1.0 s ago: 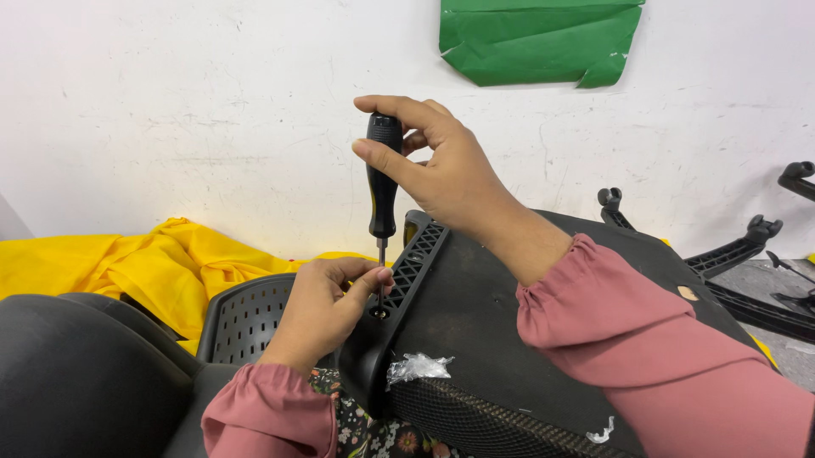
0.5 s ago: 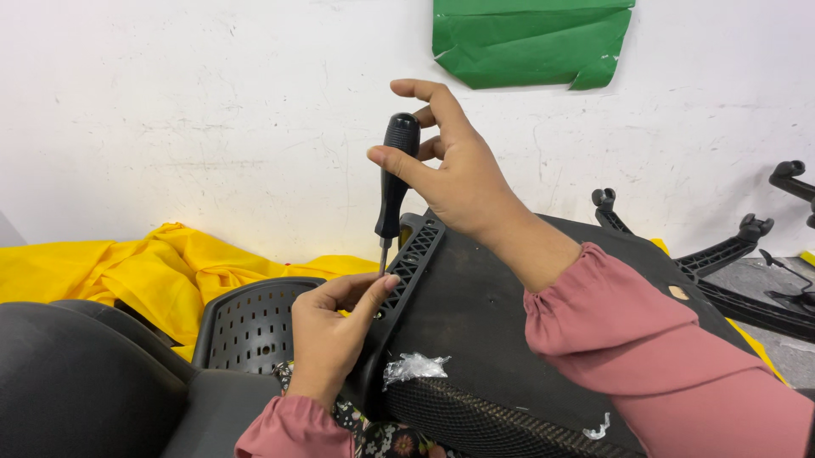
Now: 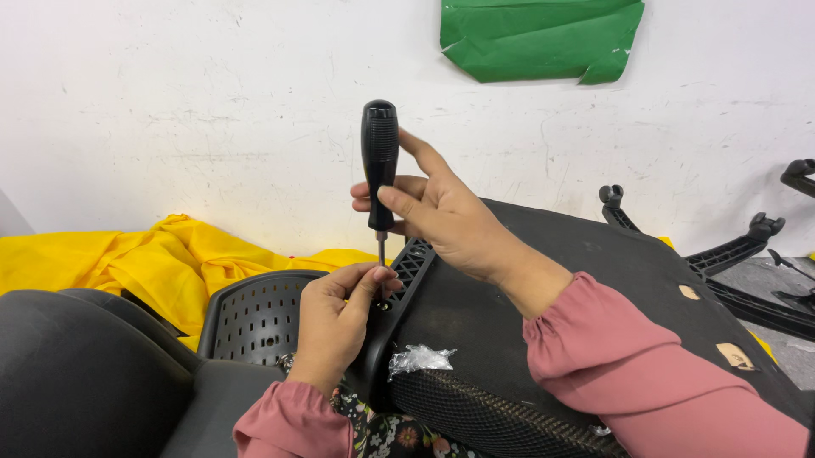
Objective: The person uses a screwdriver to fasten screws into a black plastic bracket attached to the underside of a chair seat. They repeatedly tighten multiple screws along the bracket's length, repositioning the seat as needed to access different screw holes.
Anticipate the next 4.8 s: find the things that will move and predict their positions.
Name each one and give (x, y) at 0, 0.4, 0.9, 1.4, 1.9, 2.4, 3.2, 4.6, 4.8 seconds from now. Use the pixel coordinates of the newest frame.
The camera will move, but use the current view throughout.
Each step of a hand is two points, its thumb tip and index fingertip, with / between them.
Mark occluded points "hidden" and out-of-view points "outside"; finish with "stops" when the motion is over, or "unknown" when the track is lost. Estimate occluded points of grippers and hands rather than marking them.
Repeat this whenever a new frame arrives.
black-handled screwdriver: (381, 191) (393, 193) (392, 193) (383, 193) (399, 195) (398, 194) (405, 197) (400, 200) (394, 206)
left hand: (380, 272)/(393, 274) (391, 278)/(388, 273) (385, 275)/(395, 278) (388, 274)/(400, 279) (387, 275)/(394, 273) (390, 277)/(398, 276) (392, 278)/(401, 273) (388, 277)/(407, 281) (390, 277)/(407, 286)
right hand: (386, 190)/(390, 127) (368, 213)/(374, 183) (383, 204)/(380, 190) (379, 203)/(368, 187) (373, 214)/(380, 197) (382, 205)/(387, 185) (383, 210)/(403, 176) (392, 175)/(428, 98) (375, 183)/(392, 109)

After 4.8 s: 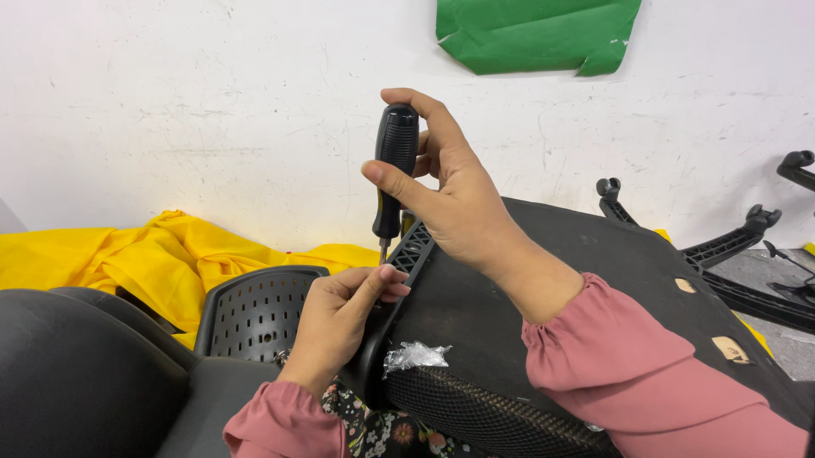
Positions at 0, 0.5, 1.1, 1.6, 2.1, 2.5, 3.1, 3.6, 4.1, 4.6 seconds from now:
black-handled screwdriver: (391, 197) (400, 195) (392, 192) (384, 193) (384, 192) (386, 191) (372, 199) (384, 192) (383, 192) (382, 198)
left hand: (388, 270)/(405, 278) (383, 265)/(388, 267) (375, 263)/(392, 283) (378, 269)/(397, 282) (385, 270)/(404, 281) (381, 268)/(405, 283) (375, 271)/(403, 278) (377, 267)/(406, 275) (375, 264)/(404, 277) (371, 270)/(401, 284)
right hand: (372, 173)/(389, 95) (373, 185)/(382, 139) (374, 205)/(372, 187) (361, 219)/(377, 205) (363, 211)/(361, 178) (368, 204)/(362, 175) (356, 224)/(366, 192) (364, 214)/(363, 197) (371, 213)/(354, 191) (354, 225)/(367, 204)

